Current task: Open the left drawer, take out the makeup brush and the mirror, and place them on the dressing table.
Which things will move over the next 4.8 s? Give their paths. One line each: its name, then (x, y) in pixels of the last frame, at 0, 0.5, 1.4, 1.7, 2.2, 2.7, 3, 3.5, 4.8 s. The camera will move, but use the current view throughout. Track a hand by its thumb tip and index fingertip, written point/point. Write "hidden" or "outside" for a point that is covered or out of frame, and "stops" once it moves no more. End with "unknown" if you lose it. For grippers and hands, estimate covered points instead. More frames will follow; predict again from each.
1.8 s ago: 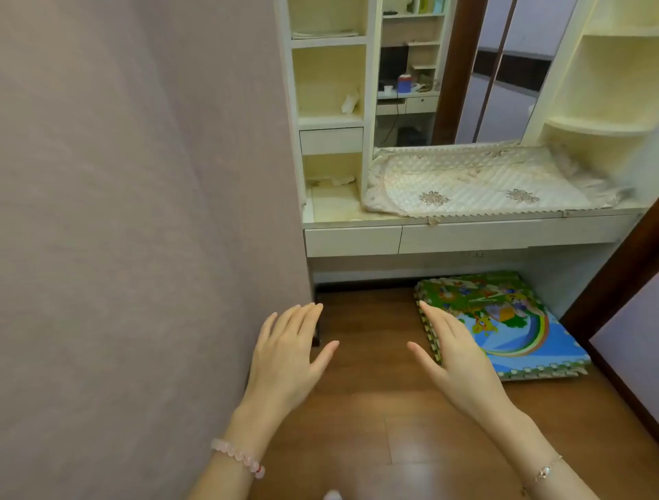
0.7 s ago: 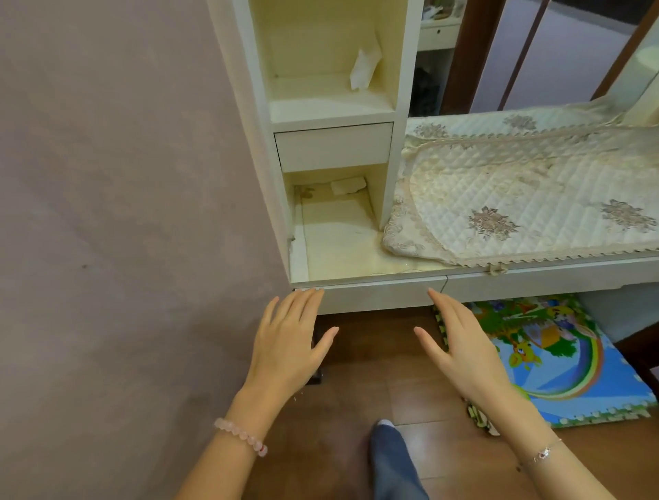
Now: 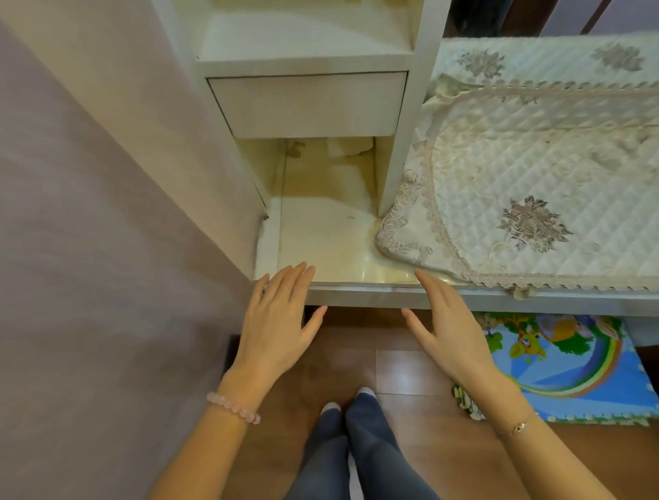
narrow white wooden drawer: (360, 298) (360, 298) (364, 297) (365, 298) (360, 317) (355, 348) (355, 350) (352, 374) (352, 374)
left hand: (322, 303)/(306, 272) (321, 307)/(312, 281) (305, 295)/(298, 269) (305, 298)/(300, 272) (305, 304)/(299, 276) (303, 306)/(300, 276) (302, 306)/(300, 276) (297, 324)/(295, 292) (282, 425)/(275, 385)
right hand: (402, 307)/(416, 268) (403, 323)/(396, 318) (413, 315)/(394, 309) (411, 318)/(394, 311) (412, 357)/(393, 345) (414, 409)/(393, 394) (413, 416)/(393, 400) (413, 429)/(394, 411) (420, 455)/(398, 439)

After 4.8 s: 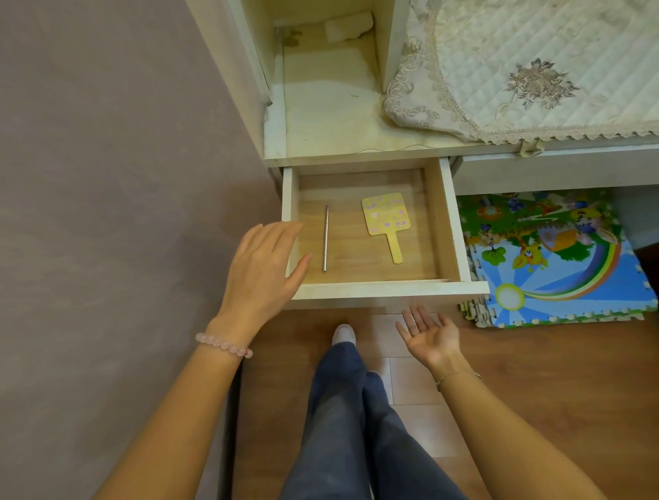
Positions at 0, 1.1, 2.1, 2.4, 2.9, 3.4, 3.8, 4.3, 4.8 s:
slim silver makeup brush: (326, 238) (326, 238) (326, 238) (326, 238) (329, 253) (334, 244) (334, 236) (336, 187) (382, 168)
yellow hand mirror: (386, 219) (386, 219) (386, 219) (386, 219) (387, 224) (388, 223) (388, 214) (420, 174) (483, 134)
left hand: (308, 251)/(297, 226) (313, 241)/(302, 216) (344, 222)/(336, 208) (340, 235)/(331, 218) (330, 241)/(327, 235) (333, 237)/(331, 230) (333, 221)/(334, 210) (338, 174)/(336, 165) (391, 158)/(390, 148)
right hand: (434, 312)/(413, 306) (414, 229)/(428, 189) (400, 212)/(411, 186) (388, 235)/(405, 233) (389, 238)/(399, 238) (389, 240)/(396, 239) (389, 223)/(392, 228) (417, 194)/(418, 197) (484, 153)/(481, 153)

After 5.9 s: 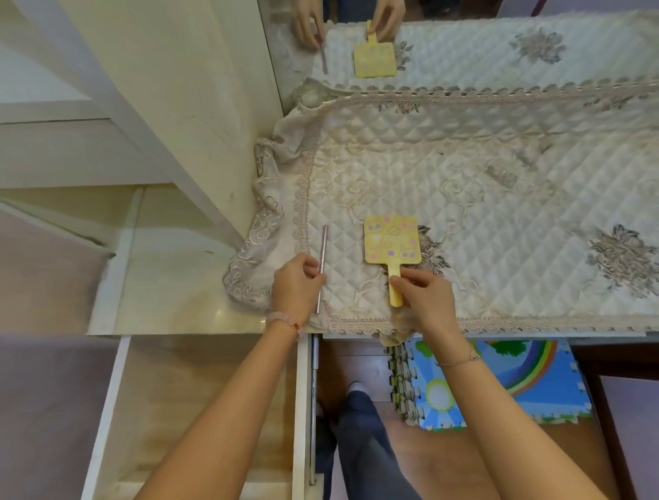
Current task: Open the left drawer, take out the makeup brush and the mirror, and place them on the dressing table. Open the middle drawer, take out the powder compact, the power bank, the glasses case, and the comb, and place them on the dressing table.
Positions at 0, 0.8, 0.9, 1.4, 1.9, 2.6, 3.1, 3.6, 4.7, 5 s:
wide white wooden drawer: (484, 337) (484, 337) (484, 337) (484, 337) (484, 337) (484, 337) (484, 337) (484, 337) (463, 348) (467, 377)
left hand: (323, 274)/(319, 265) (271, 323)/(255, 286) (258, 340)/(241, 298) (202, 413)/(192, 350) (225, 481)/(222, 404) (416, 442)/(388, 377) (452, 412)/(419, 368) (383, 355)/(388, 351) (360, 378)/(381, 366) (362, 419)/(380, 411)
right hand: (391, 276)/(392, 270) (371, 310)/(387, 265) (361, 319)/(377, 271) (318, 413)/(353, 352) outside/(397, 440) (524, 447)/(552, 394) (545, 387)/(555, 340) (516, 319)/(514, 288) (520, 316)/(514, 286) (521, 319)/(516, 287)

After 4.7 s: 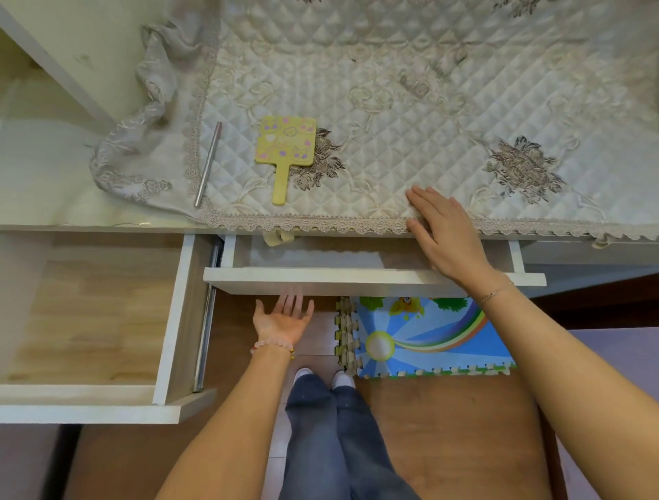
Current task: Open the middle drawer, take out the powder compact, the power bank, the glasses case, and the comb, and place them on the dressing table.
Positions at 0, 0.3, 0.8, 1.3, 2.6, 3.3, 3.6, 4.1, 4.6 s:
wide white wooden drawer: (373, 270) (372, 297) (367, 333) (375, 347) stops
left hand: (265, 297)/(292, 289) (262, 337)/(287, 333) (262, 398)/(281, 388) (255, 432)/(280, 426) (302, 454)/(281, 388) (396, 346)/(370, 316) (401, 341)/(375, 296) (400, 343)/(379, 303) (381, 330)/(372, 308)
right hand: (410, 217)/(408, 189) (410, 220)/(410, 190) (410, 225)/(411, 194) (417, 254)/(422, 222) (449, 447)/(472, 388) (477, 344)/(490, 307) (450, 334)/(472, 308) (427, 334)/(457, 316) (437, 329)/(455, 322)

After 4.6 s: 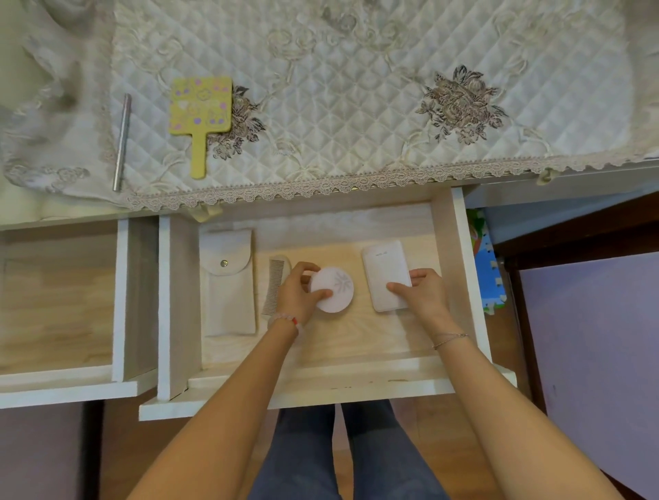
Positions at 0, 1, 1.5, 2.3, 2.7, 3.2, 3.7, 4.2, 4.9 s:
round white powder compact: (332, 290) (274, 155) (282, 100) stops
white rectangular power bank: (387, 276) (380, 162) (354, 102) stops
left hand: (330, 290)/(320, 270) (265, 155)/(252, 136) (275, 97)/(262, 87) (262, 121)/(248, 96) (241, 249)/(226, 221) (219, 322)/(203, 297) (228, 294)/(208, 265) (242, 294)/(206, 264) (238, 293)/(218, 278)
right hand: (386, 284)/(406, 275) (386, 168)/(408, 138) (355, 104)/(377, 80) (362, 114)/(387, 79) (355, 239)/(373, 198) (325, 305)/(334, 266) (278, 287)/(297, 255) (266, 286)/(295, 268) (285, 282)/(301, 271)

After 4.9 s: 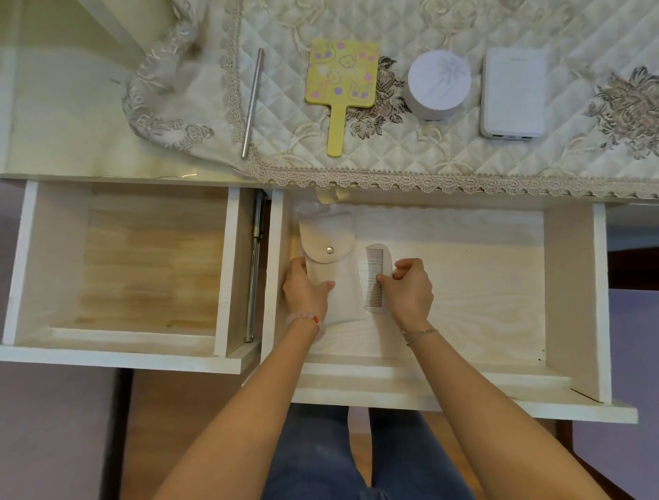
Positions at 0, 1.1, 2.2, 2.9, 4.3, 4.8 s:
cream snap-button glasses case: (334, 268) (348, 279) (588, 143) (632, 94) (615, 106) (615, 106)
small beige comb: (378, 276) (420, 278) outside outside outside outside
left hand: (332, 280)/(310, 261) (336, 281)/(325, 264) (545, 156)/(525, 134) (597, 104)/(578, 93) (496, 325)/(450, 271) (582, 370)/(550, 296)
right hand: (380, 275)/(397, 266) (425, 278)/(427, 271) outside outside (598, 325)/(633, 273) outside

